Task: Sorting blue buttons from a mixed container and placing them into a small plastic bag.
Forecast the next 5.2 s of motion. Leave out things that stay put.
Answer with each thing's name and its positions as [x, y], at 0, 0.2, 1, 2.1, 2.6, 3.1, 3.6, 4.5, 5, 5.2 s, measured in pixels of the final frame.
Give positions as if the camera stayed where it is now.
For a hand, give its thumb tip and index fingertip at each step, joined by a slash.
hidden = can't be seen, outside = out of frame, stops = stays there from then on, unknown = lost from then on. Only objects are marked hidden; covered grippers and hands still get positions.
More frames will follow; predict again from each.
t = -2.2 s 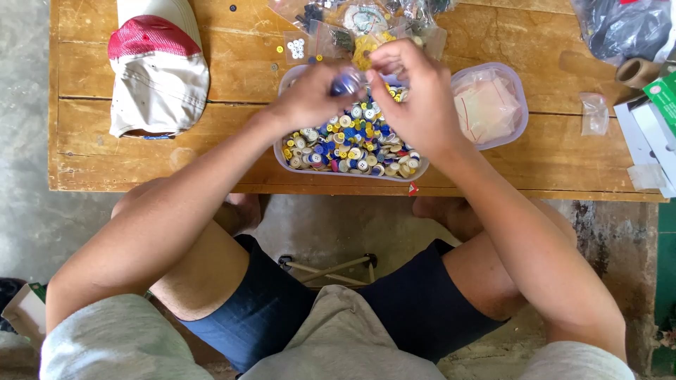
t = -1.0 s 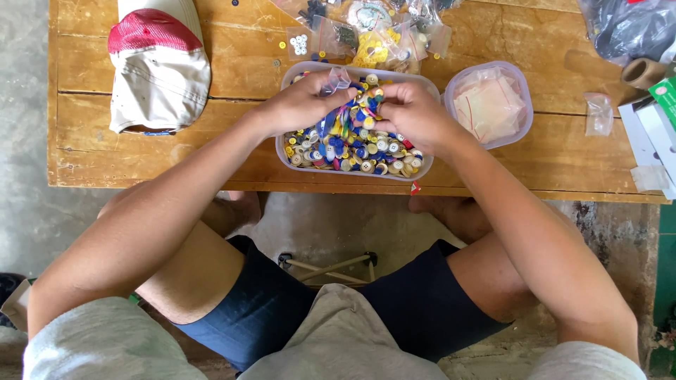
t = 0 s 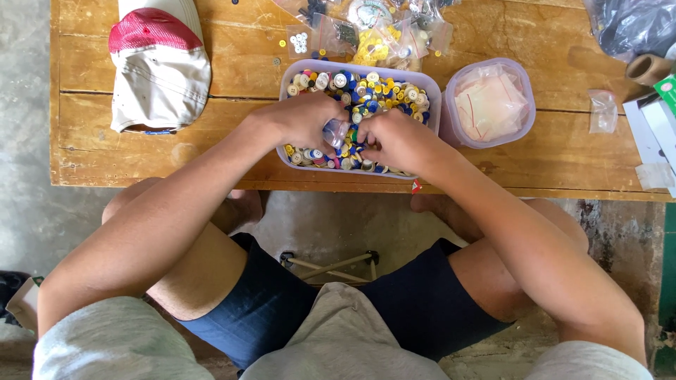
small clear zip bag of blue buttons: [335, 132] [334, 128] [338, 128] [334, 86] [339, 91] [338, 94] [325, 119] [319, 124] [319, 117] [318, 119]
blue button: hidden hidden hidden [361, 99] [363, 85] hidden hidden hidden hidden hidden
left hand: [333, 153]/[342, 129] [335, 142]/[341, 129] [338, 146]/[349, 128] [357, 107]/[357, 87] [364, 113]/[357, 107] [366, 118]/[372, 113] [335, 139]/[337, 122] [320, 145]/[323, 123] stops
right hand: [367, 155]/[363, 146] [368, 144]/[364, 143] [369, 139]/[361, 140] [357, 108]/[358, 93] [362, 89]/[362, 80] [354, 97]/[342, 84] [370, 126]/[367, 123] [338, 142]/[335, 137] stops

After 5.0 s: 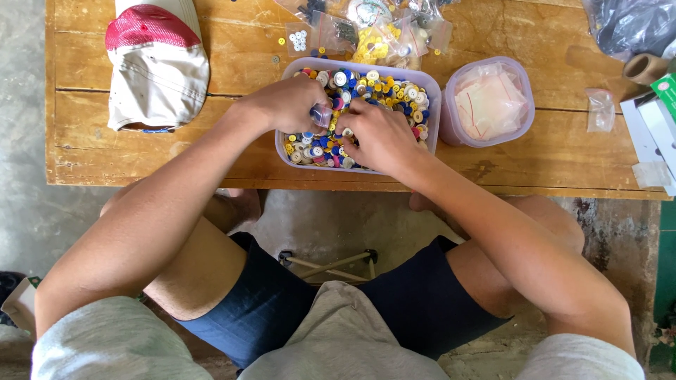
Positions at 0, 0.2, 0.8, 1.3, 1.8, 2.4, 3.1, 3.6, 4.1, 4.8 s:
small clear zip bag of blue buttons: [320, 115] [319, 116] [314, 106] [313, 99] [318, 74] [329, 79] [338, 84] [342, 85] [344, 59] [328, 70]
blue button: hidden hidden hidden hidden [345, 90] [357, 71] hidden hidden hidden hidden
left hand: [326, 136]/[322, 120] [324, 139]/[321, 120] [318, 127]/[312, 121] [318, 116]/[316, 111] [342, 91]/[349, 71] [350, 104]/[351, 89] [351, 113]/[349, 94] [361, 109]/[356, 90] [357, 89]/[358, 68] [344, 95]/[336, 80]
right hand: [345, 141]/[342, 134] [343, 139]/[341, 136] [327, 147]/[330, 151] [322, 135]/[317, 130] [347, 92]/[344, 79] [359, 76]/[355, 63] [338, 102]/[355, 98] [352, 91]/[358, 92] [389, 70]/[379, 67] [383, 97]/[375, 105]

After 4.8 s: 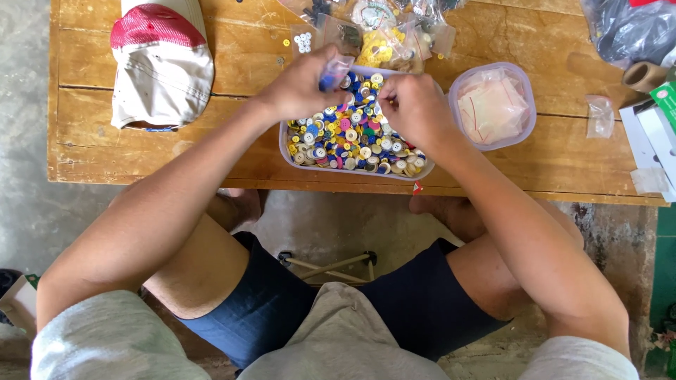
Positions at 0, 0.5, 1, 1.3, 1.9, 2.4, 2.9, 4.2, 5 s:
small clear zip bag of blue buttons: [335, 73] [349, 85] [355, 84] [355, 82] [347, 76] [344, 73] [355, 99] [351, 100] [343, 77]
left hand: [350, 98]/[342, 83] [341, 107]/[349, 82] [349, 100]/[355, 78] [347, 96]/[351, 76] [353, 95]/[353, 73] [358, 94]/[358, 73] [345, 114]/[349, 108] [348, 113]/[347, 106] [363, 97]/[363, 96]
right hand: [387, 100]/[380, 108] [382, 103]/[376, 90] [375, 102]/[378, 96] [378, 98]/[383, 97] [386, 93]/[395, 100] [395, 90]/[396, 92] [402, 101]/[389, 103] [392, 118]/[392, 101] [381, 98]/[380, 96]

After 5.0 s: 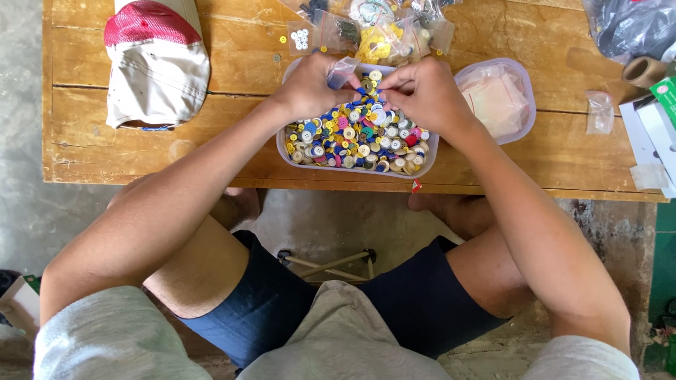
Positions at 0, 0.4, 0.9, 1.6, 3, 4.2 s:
small clear zip bag of blue buttons: [340, 74] [334, 68] [329, 63] [331, 63] [331, 60] [336, 79]
blue button: [379, 92] [371, 80] [376, 79] [377, 74] [380, 63] [370, 91]
left hand: [360, 94]/[360, 93] [366, 87]/[368, 80] [370, 81]/[365, 77] [372, 72]/[368, 75] [372, 74]/[370, 64] [345, 88]/[348, 96]
right hand: [379, 95]/[378, 93] [367, 89]/[368, 80] [366, 87]/[365, 75] [365, 81]/[366, 70] [373, 68]/[373, 60] [372, 96]/[368, 86]

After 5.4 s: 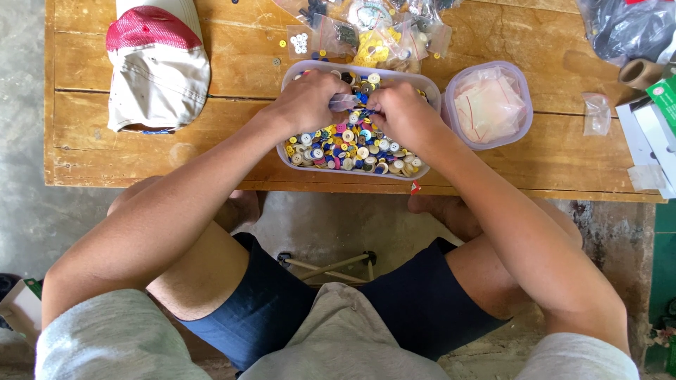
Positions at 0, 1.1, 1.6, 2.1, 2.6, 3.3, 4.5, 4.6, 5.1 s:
small clear zip bag of blue buttons: [342, 102] [345, 103] [346, 104] [358, 114] [348, 90] [346, 76] [347, 113] [348, 112] [345, 100]
blue button: hidden hidden [373, 112] [370, 107] [367, 102] [382, 65] hidden hidden hidden
left hand: [347, 119]/[345, 110] [352, 119]/[341, 113] [355, 121]/[347, 117] [359, 126]/[361, 115] [362, 101]/[368, 100] [376, 87]/[372, 88] [345, 126]/[352, 115] [347, 125]/[353, 114] [351, 110]/[357, 107]
right hand: [373, 115]/[370, 111] [372, 118]/[368, 116] [375, 116]/[371, 111] [373, 127]/[374, 121] [371, 108]/[363, 107] [385, 63]/[379, 52] [384, 130]/[380, 122] [385, 131]/[380, 124] [368, 118]/[365, 110]

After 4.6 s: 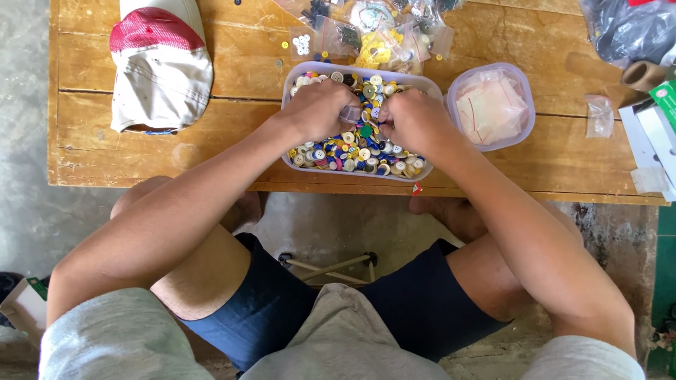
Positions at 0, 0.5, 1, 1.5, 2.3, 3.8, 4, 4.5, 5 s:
small clear zip bag of blue buttons: [350, 113] [347, 101] [339, 78] [334, 73] [335, 71] [332, 68] [333, 67] [344, 80] [354, 96]
pink button: hidden [361, 114] [375, 84] [379, 73] [379, 72] [381, 77] [390, 100] hidden hidden
blue button: hidden hidden hidden [370, 73] [368, 72] [368, 69] [367, 69] [380, 93] [378, 83]
left hand: [349, 126]/[355, 115] [353, 111]/[359, 108] [373, 86]/[372, 89] [369, 78]/[372, 71] [372, 82]/[369, 71] [368, 74]/[367, 67] [367, 73]/[369, 67] [373, 98]/[374, 83] [378, 122]/[369, 110]
right hand: [387, 132]/[382, 125] [370, 119]/[367, 111] [376, 83]/[370, 74] [378, 72]/[374, 65] [379, 72]/[377, 66] [380, 75]/[376, 65] [392, 80]/[380, 67] [379, 78]/[366, 76] [383, 89]/[363, 71]

